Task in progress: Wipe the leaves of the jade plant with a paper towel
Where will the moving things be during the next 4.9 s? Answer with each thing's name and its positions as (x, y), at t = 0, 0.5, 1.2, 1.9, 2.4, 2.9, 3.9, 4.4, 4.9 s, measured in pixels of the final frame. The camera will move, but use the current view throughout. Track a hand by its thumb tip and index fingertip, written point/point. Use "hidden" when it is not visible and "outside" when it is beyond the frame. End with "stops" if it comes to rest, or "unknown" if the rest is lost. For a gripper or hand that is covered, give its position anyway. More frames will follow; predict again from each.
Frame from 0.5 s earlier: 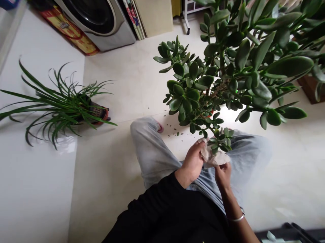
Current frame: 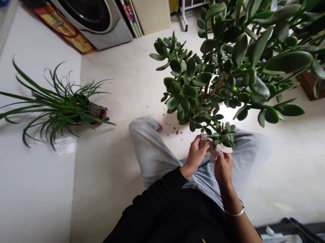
crumpled white paper towel: (216, 150) (217, 146) (210, 148) (212, 147) (210, 149) (212, 151) (214, 149) (214, 151) (225, 150)
left hand: (213, 140)/(210, 138) (213, 141)/(211, 142) (201, 138)/(202, 139) (212, 150)/(208, 133) (211, 152)/(201, 135) (209, 155)/(207, 135) (216, 140)/(208, 141) (211, 140)/(207, 143) (212, 138)/(207, 141)

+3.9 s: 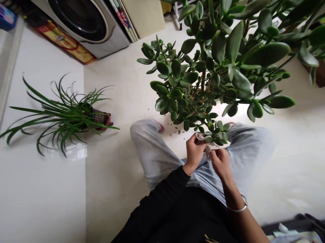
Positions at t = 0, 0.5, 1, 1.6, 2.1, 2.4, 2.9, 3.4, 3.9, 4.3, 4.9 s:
crumpled white paper towel: (211, 146) (211, 148) (222, 147) (225, 143) (223, 145) (227, 150) (221, 144) (225, 146) (224, 140) (227, 140) (225, 129)
left hand: (213, 138)/(205, 140) (207, 138)/(204, 141) (208, 137)/(204, 140) (210, 138)/(208, 136) (207, 137)/(207, 133) (208, 137)/(208, 134) (209, 139)/(208, 135) (205, 137)/(204, 132) (204, 137)/(202, 134) stops
right hand: (210, 149)/(211, 155) (206, 153)/(207, 153) (222, 144)/(222, 142) (218, 141)/(235, 143) (222, 142)/(228, 142) (233, 147)/(235, 147) (217, 142)/(223, 142) (240, 140)/(233, 138) (221, 138)/(221, 136) (229, 134)/(226, 138) (223, 129)/(224, 132)

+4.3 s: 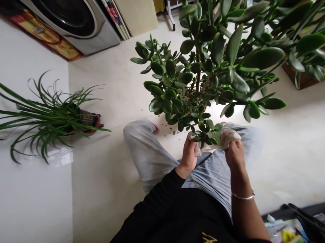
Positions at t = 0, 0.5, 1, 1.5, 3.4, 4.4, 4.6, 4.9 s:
crumpled white paper towel: (222, 140) (221, 129) (221, 123) (215, 125) (182, 152) (173, 125) (173, 120) (171, 126)
left hand: (199, 137)/(198, 134) (200, 138)/(198, 134) (200, 139)/(199, 136) (200, 138)/(199, 136) (165, 136)/(166, 134) (168, 118)/(173, 118) (168, 118)/(174, 118) (168, 118)/(172, 121)
right hand: (224, 134)/(221, 137) (219, 129)/(219, 133) (222, 125)/(223, 123) (215, 133)/(217, 130) (188, 157)/(185, 152) (173, 131)/(167, 119) (171, 126)/(168, 114) (172, 133)/(165, 118)

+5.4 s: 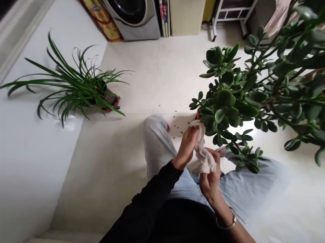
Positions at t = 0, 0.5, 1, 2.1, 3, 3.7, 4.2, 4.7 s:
crumpled white paper towel: (203, 153) (203, 151) (205, 156) (223, 136) (217, 131) (221, 132) (222, 130) (215, 130)
left hand: (200, 127)/(203, 128) (215, 125)/(213, 126) (216, 116)/(212, 123) (201, 128)/(197, 125) (206, 119)/(209, 121) (201, 121)/(200, 122) (209, 132)/(211, 131) (207, 126)/(211, 126)
right hand: (204, 164)/(203, 149) (200, 158)/(199, 150) (202, 161)/(200, 154) unknown

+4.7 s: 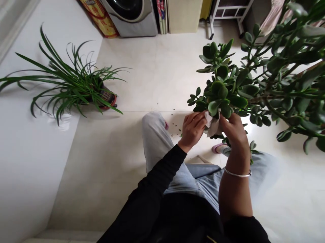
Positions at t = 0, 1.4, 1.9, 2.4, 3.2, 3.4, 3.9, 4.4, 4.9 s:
crumpled white paper towel: (213, 125) (218, 136) (200, 145) (197, 126) (199, 131) (197, 132) (193, 141) (231, 127) (224, 119)
left hand: (205, 121)/(209, 121) (180, 140)/(180, 131) (187, 119)/(187, 115) (206, 110)/(210, 106) (201, 115)/(207, 115) (202, 116)/(205, 116) (181, 114)/(181, 122) (215, 122)/(210, 111) (216, 112)/(216, 109)
right hand: (217, 113)/(218, 120) (246, 138)/(245, 127) unknown

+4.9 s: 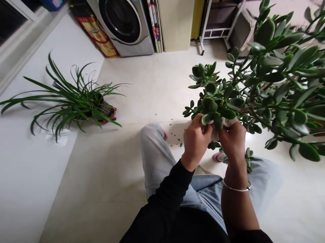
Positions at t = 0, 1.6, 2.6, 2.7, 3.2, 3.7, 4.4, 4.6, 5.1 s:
crumpled white paper towel: (217, 130) (231, 121) (230, 129) (230, 131) (218, 133) (204, 137) (215, 135) (215, 135) (210, 133)
left hand: (209, 123)/(209, 121) (211, 120)/(207, 119) (207, 122)/(206, 126) (206, 123)/(205, 125) (205, 130)/(203, 133) (188, 131)/(177, 119) (207, 115)/(212, 115) (203, 115)/(212, 117) (200, 114)/(205, 108)
right hand: (218, 122)/(217, 122) (229, 119)/(236, 111) (234, 122)/(234, 121) (240, 125)/(236, 123) (220, 128)/(222, 136) (220, 132)/(219, 143) (215, 134)/(214, 145) (215, 135)/(212, 143) (215, 136)/(212, 139)

